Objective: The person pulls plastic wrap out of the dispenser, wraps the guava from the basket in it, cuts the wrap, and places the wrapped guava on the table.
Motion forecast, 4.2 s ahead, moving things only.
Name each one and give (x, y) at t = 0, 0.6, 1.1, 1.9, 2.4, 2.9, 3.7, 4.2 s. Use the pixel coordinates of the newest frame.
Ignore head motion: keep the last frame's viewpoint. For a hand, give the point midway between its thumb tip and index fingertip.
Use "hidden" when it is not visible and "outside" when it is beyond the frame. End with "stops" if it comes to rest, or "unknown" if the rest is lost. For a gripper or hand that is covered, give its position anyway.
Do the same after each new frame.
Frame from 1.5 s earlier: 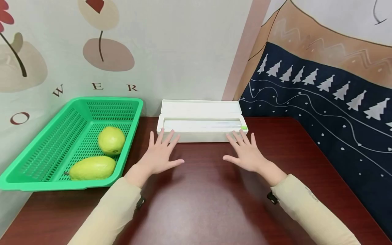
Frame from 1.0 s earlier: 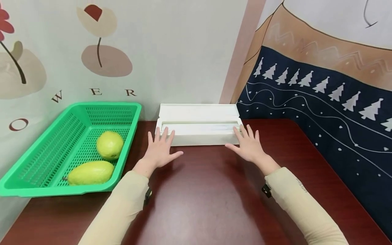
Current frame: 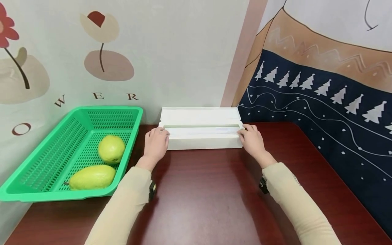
clear plastic wrap sheet: (203, 132) (203, 132) (203, 132) (203, 130) (203, 128) (202, 125) (201, 120) (202, 116)
left hand: (162, 136) (162, 133) (161, 130) (163, 126) (159, 121) (155, 116) (151, 105) (148, 98)
right hand: (234, 133) (234, 132) (235, 126) (232, 123) (235, 120) (238, 113) (244, 104) (248, 96)

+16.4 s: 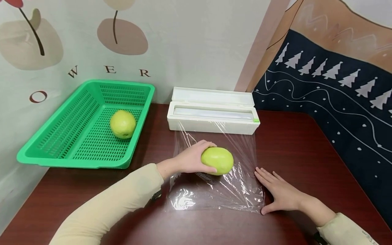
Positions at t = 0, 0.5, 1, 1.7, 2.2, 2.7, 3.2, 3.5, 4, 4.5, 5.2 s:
clear plastic wrap sheet: (216, 169) (216, 169) (216, 169) (216, 168) (216, 168) (216, 168) (217, 166) (216, 163) (216, 161) (216, 157) (216, 153)
left hand: (212, 160) (211, 164) (207, 165) (170, 208) (164, 211) (160, 212) (159, 203) (158, 198) (159, 188) (162, 170) (168, 148)

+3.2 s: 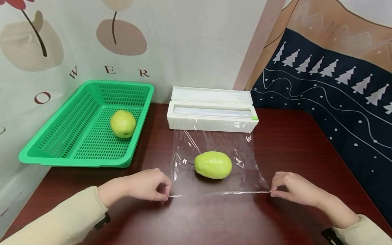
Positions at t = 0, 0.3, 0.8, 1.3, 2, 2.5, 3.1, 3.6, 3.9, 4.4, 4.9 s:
elongated green guava: (213, 165) (213, 165) (213, 163) (213, 163) (213, 158) (212, 156) (212, 152) (211, 153) (206, 167) (210, 164) (212, 161)
clear plastic wrap sheet: (216, 163) (216, 161) (216, 158) (216, 155) (215, 151) (214, 150) (213, 147) (213, 148) (210, 155) (211, 154) (212, 151)
left hand: (160, 200) (159, 195) (160, 186) (163, 168) (168, 146) (168, 144) (169, 144) (170, 144) (169, 147) (167, 145) unknown
right hand: (266, 197) (267, 192) (269, 186) (267, 173) (259, 158) (251, 154) (249, 152) (244, 141) (221, 154) (214, 161) (217, 156)

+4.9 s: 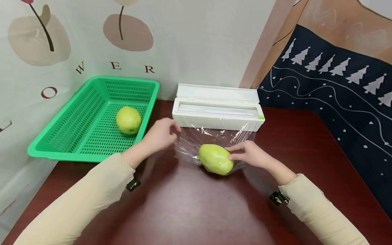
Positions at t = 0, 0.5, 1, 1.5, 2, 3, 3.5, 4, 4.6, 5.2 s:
elongated green guava: (216, 159) (218, 155) (220, 152) (220, 147) (220, 144) (220, 139) (219, 138) stops
clear plastic wrap sheet: (217, 150) (218, 147) (219, 145) (220, 141) (220, 139) (221, 137) stops
right hand: (222, 154) (225, 150) (223, 151) (222, 148) (223, 145) (224, 141) (224, 139) (225, 136) (225, 136) (237, 128)

